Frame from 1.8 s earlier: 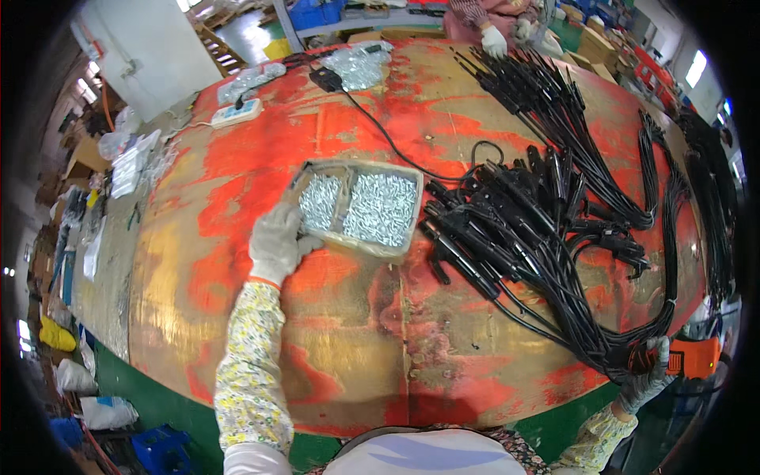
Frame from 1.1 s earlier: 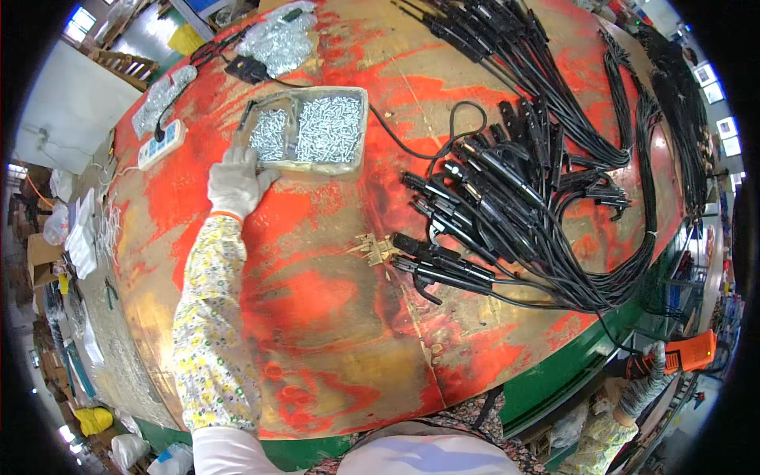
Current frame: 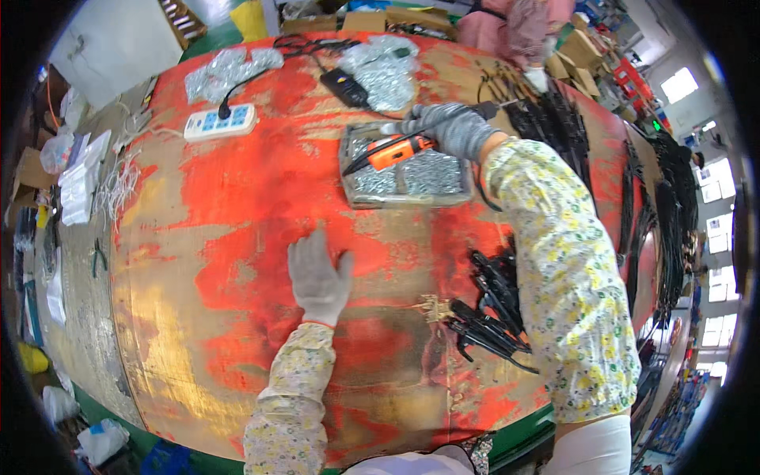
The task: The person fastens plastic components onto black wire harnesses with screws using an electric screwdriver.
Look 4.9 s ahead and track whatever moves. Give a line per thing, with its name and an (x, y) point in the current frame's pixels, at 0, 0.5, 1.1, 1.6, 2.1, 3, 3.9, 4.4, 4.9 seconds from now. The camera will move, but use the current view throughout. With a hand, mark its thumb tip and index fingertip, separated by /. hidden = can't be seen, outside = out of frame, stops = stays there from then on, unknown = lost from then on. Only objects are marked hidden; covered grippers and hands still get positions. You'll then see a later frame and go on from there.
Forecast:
orange electric screwdriver: (398, 150) (536, 159) stops
bundle of black wire harnesses: (505, 303) (505, 303) (505, 303) (552, 315) (518, 354) (313, 437) (147, 419) (138, 405) (116, 378)
white cable tie: (624, 324) (624, 324) (624, 324) (624, 324) (618, 312) (561, 419) (369, 452) (336, 464) (280, 454)
left hand: (340, 262)/(312, 239) (333, 256)/(309, 232) (320, 249)/(305, 228) (484, 366)/(507, 347) (484, 372)/(499, 363) (277, 429)/(285, 421) (149, 430)/(150, 423) (140, 421)/(143, 422) (145, 422)/(147, 426)
right hand: (408, 141)/(397, 124) (390, 227)/(380, 201) (489, 376)/(497, 366) (535, 293)/(534, 303) (485, 358)/(490, 351) (330, 422)/(331, 398) (188, 403)/(216, 392) (152, 325)/(165, 299) (94, 284)/(98, 267)

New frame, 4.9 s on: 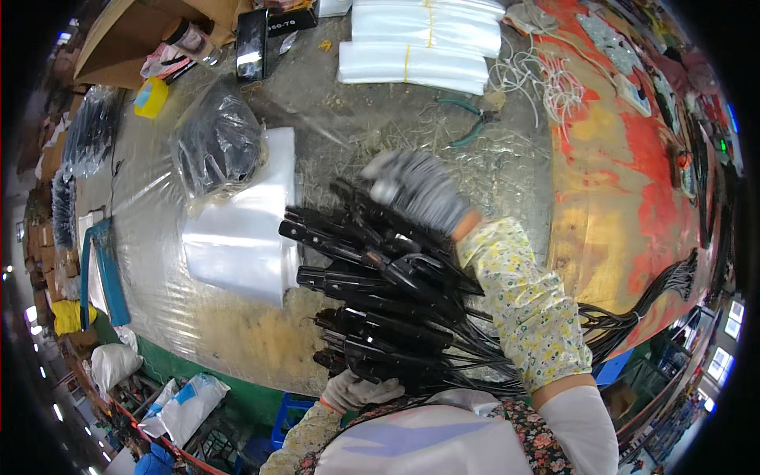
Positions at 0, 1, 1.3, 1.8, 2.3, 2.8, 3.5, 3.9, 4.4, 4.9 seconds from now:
bundle of black wire harnesses: (445, 327) (482, 337) (541, 361) (583, 358) (592, 347) (592, 346) (593, 347) (592, 347) (595, 350) (564, 359)
green-handled cutting pliers: (471, 119) (513, 184) (585, 300) (619, 358) (656, 340) (648, 323) (647, 321) (645, 321) (642, 302) (664, 217)
white cable tie: (638, 315) (641, 322) (641, 322) (641, 322) (641, 322) (641, 322) (641, 322) (637, 320) (639, 316) (633, 236)
left hand: (384, 382)/(405, 386) (404, 382)/(392, 372) (545, 368)/(533, 347) (607, 375)/(597, 355) (590, 319)/(595, 298) (589, 316)/(593, 298) (590, 315)/(594, 297) (589, 317)/(593, 299) (595, 315)/(599, 298) (596, 320)/(596, 300)
right hand: (395, 188)/(395, 163) (524, 184)/(528, 175) (580, 296)/(579, 289) (604, 355)/(602, 324) (650, 333)/(645, 325) (642, 323)/(640, 316) (641, 322)/(639, 316) (636, 320)/(640, 315) (632, 303)/(634, 293) (645, 209)/(637, 206)

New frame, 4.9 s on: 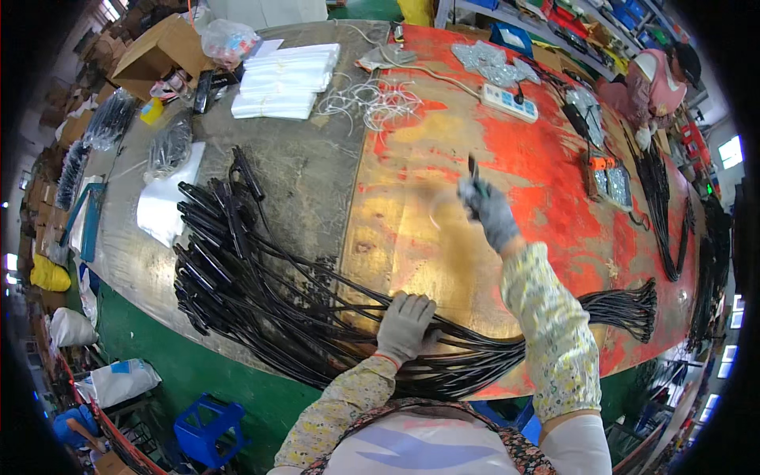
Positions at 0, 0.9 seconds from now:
green-handled cutting pliers: (474, 178) (320, 164)
right hand: (469, 187)/(468, 190) (423, 231)/(416, 216)

